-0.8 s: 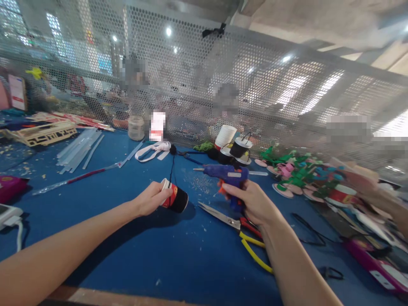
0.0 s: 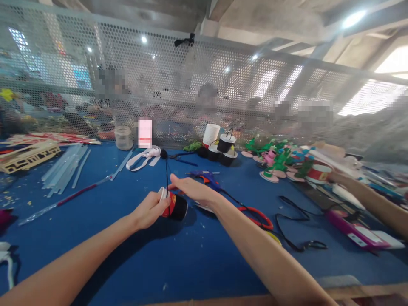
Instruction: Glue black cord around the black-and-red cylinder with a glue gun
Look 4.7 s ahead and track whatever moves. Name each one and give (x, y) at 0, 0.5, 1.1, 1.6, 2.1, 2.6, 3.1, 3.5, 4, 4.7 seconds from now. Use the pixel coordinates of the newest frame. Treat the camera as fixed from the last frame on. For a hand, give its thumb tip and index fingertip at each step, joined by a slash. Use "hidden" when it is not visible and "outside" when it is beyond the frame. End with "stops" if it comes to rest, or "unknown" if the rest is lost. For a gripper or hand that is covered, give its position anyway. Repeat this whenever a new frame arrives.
blue glue gun: (207, 180) (207, 180) (207, 180) (207, 180) (207, 180) (207, 180) (207, 180) (207, 180) (207, 180) (211, 163)
black cord: (166, 165) (181, 167) (180, 169) (174, 169) (171, 170) (169, 168) stops
left hand: (171, 199)/(162, 212) (172, 194)/(170, 202) (175, 196)/(173, 206) (177, 200)/(172, 213) (175, 202)/(166, 216) (175, 204)/(163, 218) (174, 203)/(165, 216) (175, 192)/(174, 202) (179, 199)/(169, 211) (175, 196)/(165, 208)
right hand: (171, 178)/(172, 190) (183, 171)/(185, 179) (183, 170)/(185, 179) (178, 176)/(182, 185) (175, 182)/(179, 191) (172, 187)/(179, 196) (183, 178)/(175, 191) (178, 212)/(176, 190) (187, 193)/(184, 183) (208, 176)/(209, 171)

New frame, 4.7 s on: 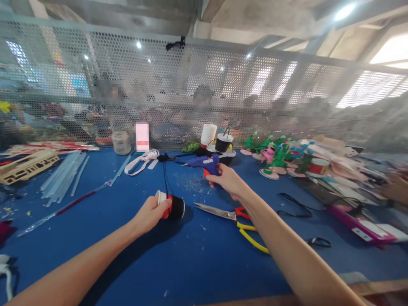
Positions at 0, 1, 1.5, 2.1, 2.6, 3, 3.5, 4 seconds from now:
blue glue gun: (208, 164) (201, 206) (201, 211) (200, 210) (199, 214) (201, 212) stops
right hand: (206, 177)/(207, 172) (197, 214)/(199, 216) (199, 216)/(200, 221) stops

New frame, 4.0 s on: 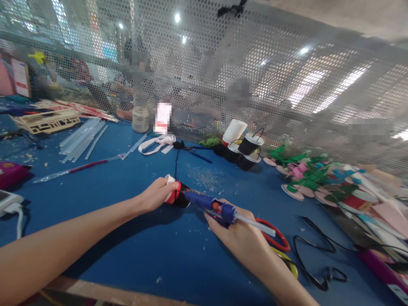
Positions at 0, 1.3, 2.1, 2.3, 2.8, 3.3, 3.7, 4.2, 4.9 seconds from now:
blue glue gun: (214, 207) (211, 215) (219, 201) (220, 202) (220, 197) (218, 196) (220, 202) (218, 205) (209, 216)
right hand: (210, 213)/(210, 219) (211, 219)/(212, 227) (213, 207)/(213, 213) (214, 208)/(215, 218) (213, 205)/(219, 217) (211, 205)/(220, 218) (213, 208)/(222, 223) (217, 211)/(213, 218) (210, 220)/(210, 227)

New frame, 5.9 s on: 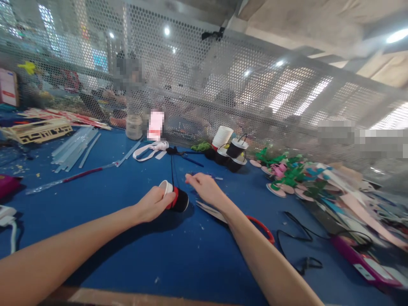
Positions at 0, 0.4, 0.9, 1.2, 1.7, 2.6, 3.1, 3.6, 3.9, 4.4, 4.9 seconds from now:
black-and-red paper cup: (175, 198) (176, 199) (181, 207) (183, 206) (184, 206) (168, 194) (169, 199) (176, 198) (174, 196) (172, 195) (170, 194)
blue glue gun: (203, 177) (216, 182) (216, 182) (216, 182) (216, 182) (216, 182) (216, 182) (211, 180) (222, 163) (207, 195) (200, 202)
black cord: (171, 161) (179, 163) (178, 167) (178, 167) stops
left hand: (175, 193)/(164, 205) (175, 192)/(169, 203) (179, 195)/(172, 206) (180, 197)/(170, 210) (179, 199)/(167, 211) (170, 174)/(171, 185) (175, 183)/(172, 189) (177, 192)/(166, 201) (174, 187)/(164, 199) (171, 184)/(172, 194) (172, 185)/(173, 195)
right hand: (188, 176)/(189, 187) (183, 175)/(183, 180) (187, 174)/(188, 183) (184, 177)/(185, 186) (180, 182)/(184, 191) (177, 206)/(172, 184) (178, 211)/(173, 193) (211, 187)/(212, 186) (218, 177)/(220, 171) (199, 205)/(205, 216) (197, 211)/(202, 222)

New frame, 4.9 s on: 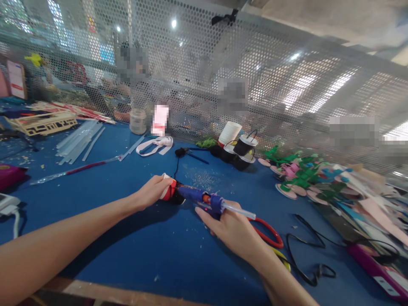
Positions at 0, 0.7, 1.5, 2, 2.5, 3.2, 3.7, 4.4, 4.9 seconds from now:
blue glue gun: (204, 200) (203, 201) (201, 204) (199, 208) (199, 209) (200, 208) (206, 204) (213, 194) (215, 195)
left hand: (174, 180)/(175, 191) (173, 181)/(175, 190) (174, 181)/(175, 190) (172, 180)/(173, 189) (172, 180)/(174, 189) (172, 180)/(174, 190) (176, 181)/(175, 194) (177, 185)/(166, 197) (176, 185)/(165, 198)
right hand: (199, 209)/(204, 221) (200, 208)/(202, 216) (198, 211)/(203, 219) (199, 214)/(200, 222) (198, 213)/(201, 221) (199, 212)/(203, 221) (205, 209)/(204, 216) (204, 204)/(212, 218) (205, 205)/(213, 220)

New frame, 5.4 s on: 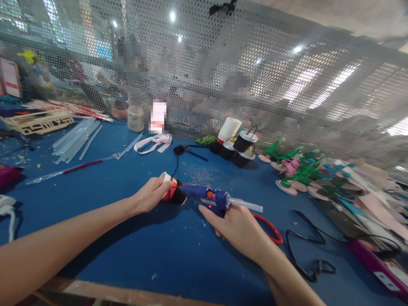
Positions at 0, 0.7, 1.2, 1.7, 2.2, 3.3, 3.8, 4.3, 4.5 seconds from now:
black-and-red paper cup: (174, 190) (172, 190) (171, 188) (172, 186) (177, 189) (180, 203) (183, 201) stops
blue glue gun: (210, 196) (205, 200) (203, 201) (223, 165) (224, 177) stops
left hand: (174, 181)/(165, 195) (173, 181)/(173, 193) (171, 178)/(174, 189) (171, 177)/(163, 191) (175, 186)/(166, 200) (181, 184)/(173, 199) (180, 187)/(169, 202) (180, 190)/(167, 205) (179, 191)/(166, 205)
right hand: (202, 206)/(210, 219) (203, 205)/(206, 215) (200, 208)/(202, 214) (217, 167)/(220, 175) (180, 172)/(178, 183) (190, 165)/(190, 175) (183, 171)/(185, 182) (180, 176)/(187, 187) (179, 178)/(188, 188)

